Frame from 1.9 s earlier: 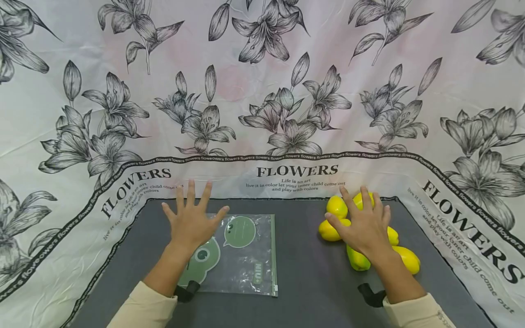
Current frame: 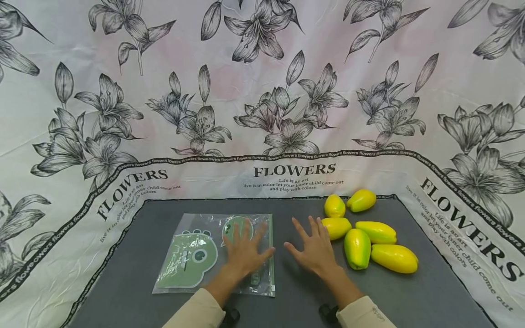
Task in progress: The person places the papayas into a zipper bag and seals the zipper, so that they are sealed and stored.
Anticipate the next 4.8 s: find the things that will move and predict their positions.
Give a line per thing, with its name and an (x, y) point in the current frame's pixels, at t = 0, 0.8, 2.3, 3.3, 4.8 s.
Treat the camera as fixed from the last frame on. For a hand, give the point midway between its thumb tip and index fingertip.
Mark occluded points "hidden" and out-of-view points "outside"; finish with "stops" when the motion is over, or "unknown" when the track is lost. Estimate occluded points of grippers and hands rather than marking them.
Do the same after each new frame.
left hand: (274, 233) (282, 242) (273, 243) (263, 236) (251, 219)
right hand: (294, 230) (281, 235) unknown

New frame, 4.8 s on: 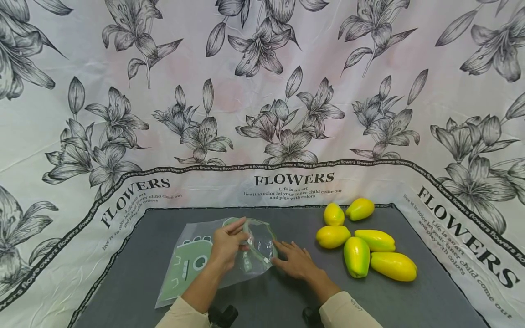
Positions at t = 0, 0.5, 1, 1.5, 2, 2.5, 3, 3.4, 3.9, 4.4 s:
left hand: (252, 225) (255, 231) (258, 235) (256, 235) stops
right hand: (276, 248) (276, 249) (277, 246) (286, 235) (301, 226) (332, 222) (368, 236) (368, 250) (362, 257) (362, 257)

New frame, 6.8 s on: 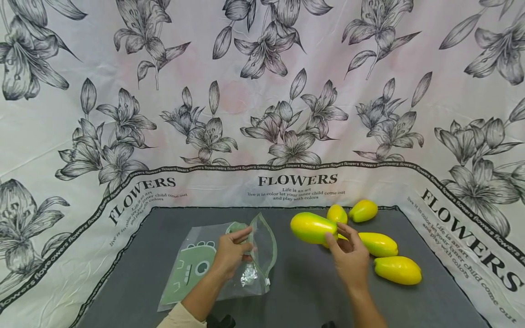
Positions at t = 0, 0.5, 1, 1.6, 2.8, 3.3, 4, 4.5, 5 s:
green-yellow papaya: (314, 229) (291, 231) (274, 240) (250, 244) stops
right hand: (335, 228) (309, 228) (290, 233) (287, 236) (341, 224) (378, 225) (418, 235) (414, 253) (409, 259)

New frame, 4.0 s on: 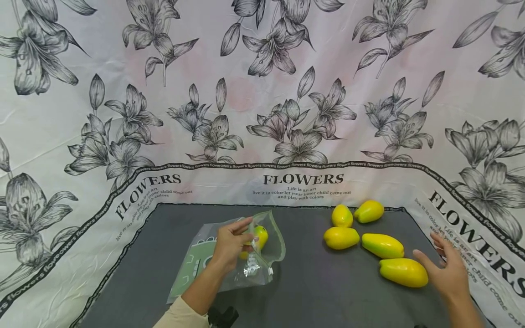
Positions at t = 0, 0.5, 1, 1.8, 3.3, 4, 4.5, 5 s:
large yellow papaya: (404, 272) (404, 272) (404, 272) (411, 259) (356, 228) (306, 232) (283, 242) (274, 248)
right hand: (426, 238) (421, 255) (415, 261) (426, 251) (371, 225) (320, 227) (298, 235) (285, 242)

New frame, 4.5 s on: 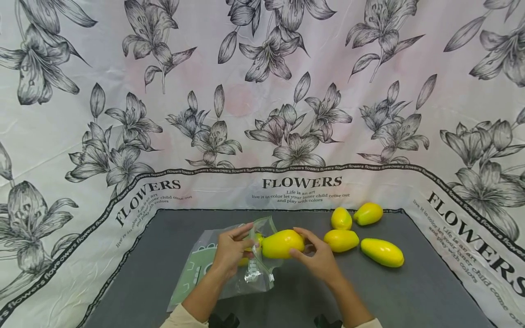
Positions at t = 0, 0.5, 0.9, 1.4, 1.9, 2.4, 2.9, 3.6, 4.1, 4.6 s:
large yellow papaya: (281, 244) (273, 251) (270, 253) (256, 264) stops
right hand: (296, 237) (284, 244) (277, 248) (277, 249) (290, 241) (318, 225) (352, 211) (388, 211) (399, 222) (400, 235)

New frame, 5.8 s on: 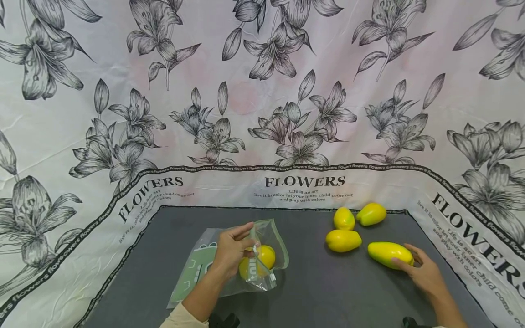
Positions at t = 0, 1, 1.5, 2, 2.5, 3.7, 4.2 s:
yellow papaya with green streak: (390, 255) (386, 237) (368, 232) (341, 231) (317, 235) (277, 251) (272, 256)
right hand: (402, 249) (401, 232) (383, 229) (358, 227) (332, 230) (286, 245) (275, 250)

